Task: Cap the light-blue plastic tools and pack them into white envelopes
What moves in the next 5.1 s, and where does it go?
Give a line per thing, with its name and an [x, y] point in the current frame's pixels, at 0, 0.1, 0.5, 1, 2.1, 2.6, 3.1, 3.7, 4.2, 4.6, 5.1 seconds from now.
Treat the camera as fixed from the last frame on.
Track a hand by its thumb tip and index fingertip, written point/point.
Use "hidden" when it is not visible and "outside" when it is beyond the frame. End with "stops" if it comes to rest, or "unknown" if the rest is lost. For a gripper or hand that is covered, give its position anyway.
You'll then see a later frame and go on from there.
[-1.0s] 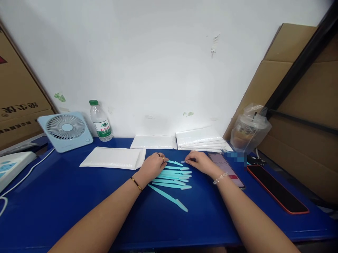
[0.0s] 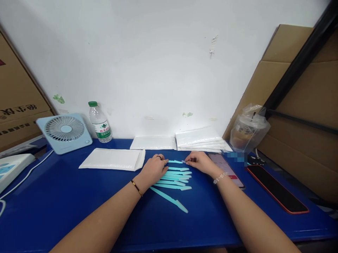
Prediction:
white padded envelope: [112, 159] [112, 159] [112, 159] [112, 159] [112, 159] [112, 159] [112, 159] [124, 164] [155, 168] [153, 167] [161, 166]
bunch of light-blue plastic tools: [172, 180] [172, 180] [172, 180] [174, 179] [181, 209] [187, 224] [217, 203] [201, 183] [197, 162] [201, 160] [199, 153]
left hand: [168, 167]/[169, 161] [168, 167]/[169, 162] [168, 167]/[169, 162] [173, 174]/[170, 164] [174, 208]/[174, 201] [201, 206]/[192, 214] [159, 218]/[165, 173] [123, 173]/[129, 160] [156, 178]/[160, 163] [153, 175]/[156, 160] [162, 173]/[165, 152]
right hand: [186, 163]/[185, 162] [186, 163]/[185, 163] [186, 164]/[184, 164] [181, 163]/[178, 163] [187, 210]/[185, 204] [180, 197]/[167, 182] [201, 179]/[198, 186] [195, 159]/[194, 173] [196, 146]/[194, 153] [198, 144]/[196, 151] [193, 136]/[189, 145]

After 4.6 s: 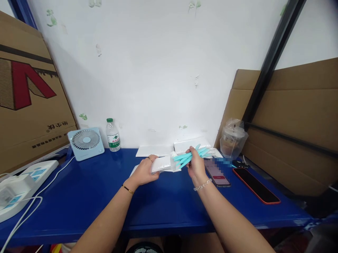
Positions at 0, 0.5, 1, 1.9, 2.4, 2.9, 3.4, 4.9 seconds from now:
white padded envelope: [157, 165] [164, 164] [170, 154] [170, 165] [187, 137] [191, 143] stops
white padded envelope: [155, 150] [155, 150] [155, 150] [155, 150] [155, 150] [155, 151] [160, 151] [138, 142]
bunch of light-blue plastic tools: [190, 157] [188, 149] [179, 140] hidden hidden hidden hidden hidden
left hand: [158, 172]/[160, 161] [164, 171]/[166, 154] [175, 160]/[166, 146] [170, 161]/[172, 154] [152, 152]/[151, 151] [148, 156]/[147, 155] [139, 149]/[147, 147] [132, 131]/[128, 129]
right hand: [189, 148]/[188, 153] [184, 141]/[182, 148] [166, 143]/[169, 143] [171, 140]/[170, 134] [200, 132]/[203, 138] [170, 157]/[165, 150] [168, 150]/[164, 148] [182, 155]/[182, 163]

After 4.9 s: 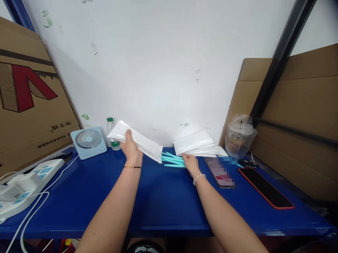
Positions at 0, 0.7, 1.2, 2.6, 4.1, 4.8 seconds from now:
white padded envelope: [136, 141] [152, 156] [152, 152] stops
bunch of light-blue plastic tools: [174, 160] [169, 172] [168, 171] [175, 172] stops
left hand: [129, 131]/[125, 129] [138, 146]/[142, 143] [145, 152]/[147, 154] [168, 168]/[167, 170] [169, 168]/[168, 167] [172, 171]/[171, 170]
right hand: [183, 154]/[183, 162] [176, 161]/[178, 164] [179, 183]/[174, 168] [180, 168]/[181, 167] [185, 165]/[186, 166] [182, 169]/[184, 169]

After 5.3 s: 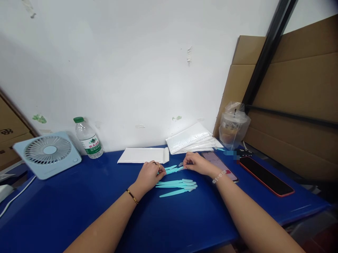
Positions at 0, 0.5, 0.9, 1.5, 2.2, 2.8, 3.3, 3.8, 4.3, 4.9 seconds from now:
bunch of light-blue plastic tools: [177, 186] [177, 186] [177, 186] [177, 186] [169, 172] [169, 171] [167, 173] stops
light-blue plastic tool: [175, 193] [175, 193] [175, 193] [175, 193] [175, 193] [175, 193] [175, 193] [175, 193] [173, 179] [165, 163]
left hand: [165, 172]/[164, 175] [165, 173]/[167, 167] [167, 175]/[167, 176] [167, 170]/[168, 169] [166, 175]/[168, 169] [166, 173]/[166, 174] [168, 173]/[169, 166] [164, 173]/[165, 169] [171, 177]/[169, 179] [161, 164]/[163, 166]
right hand: [185, 166]/[186, 168] [186, 181]/[187, 177] [182, 173]/[184, 173] [183, 181]/[185, 178] [190, 193]/[189, 185] [186, 167]/[187, 169] [185, 184]/[186, 181] [185, 170]/[187, 169] [182, 179]/[184, 179] [186, 153]/[187, 156]

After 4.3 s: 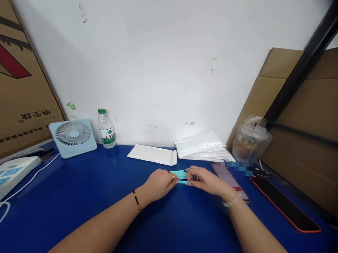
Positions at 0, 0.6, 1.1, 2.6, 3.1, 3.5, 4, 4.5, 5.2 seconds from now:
light-blue plastic tool: [182, 182] [177, 165] [179, 167] [174, 191] stops
left hand: [179, 180]/[176, 182] [170, 166]/[171, 168] [172, 169]/[173, 172] [170, 168]/[168, 172] [170, 168]/[168, 171] [171, 171]/[169, 174] [169, 181]/[170, 181] [169, 175]/[167, 176] [169, 175]/[167, 176]
right hand: [190, 184]/[191, 185] [198, 159]/[197, 163] [190, 163]/[191, 168] [194, 163]/[195, 167] [193, 166]/[192, 165] [187, 172]/[186, 170] [198, 176]/[195, 176] [193, 176]/[193, 175] [193, 168]/[190, 167]

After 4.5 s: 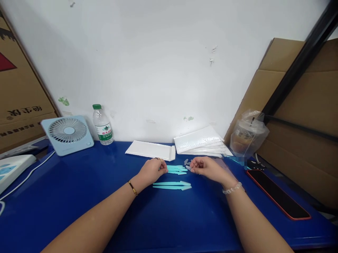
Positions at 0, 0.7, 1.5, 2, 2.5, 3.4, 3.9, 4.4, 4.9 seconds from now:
left hand: [167, 170]/[165, 171] [167, 170]/[166, 171] [168, 168]/[166, 169] [169, 166]/[166, 167] [172, 175]/[169, 175] [167, 169]/[165, 174] [168, 167]/[165, 172] [169, 168]/[167, 172] [170, 174]/[168, 175]
right hand: [191, 170]/[191, 169] [192, 163]/[188, 161] [190, 158]/[194, 163] [192, 156]/[195, 162] [193, 158]/[196, 166] [195, 171]/[192, 173] [191, 171]/[188, 173] [187, 171]/[184, 172] [204, 166]/[200, 163]

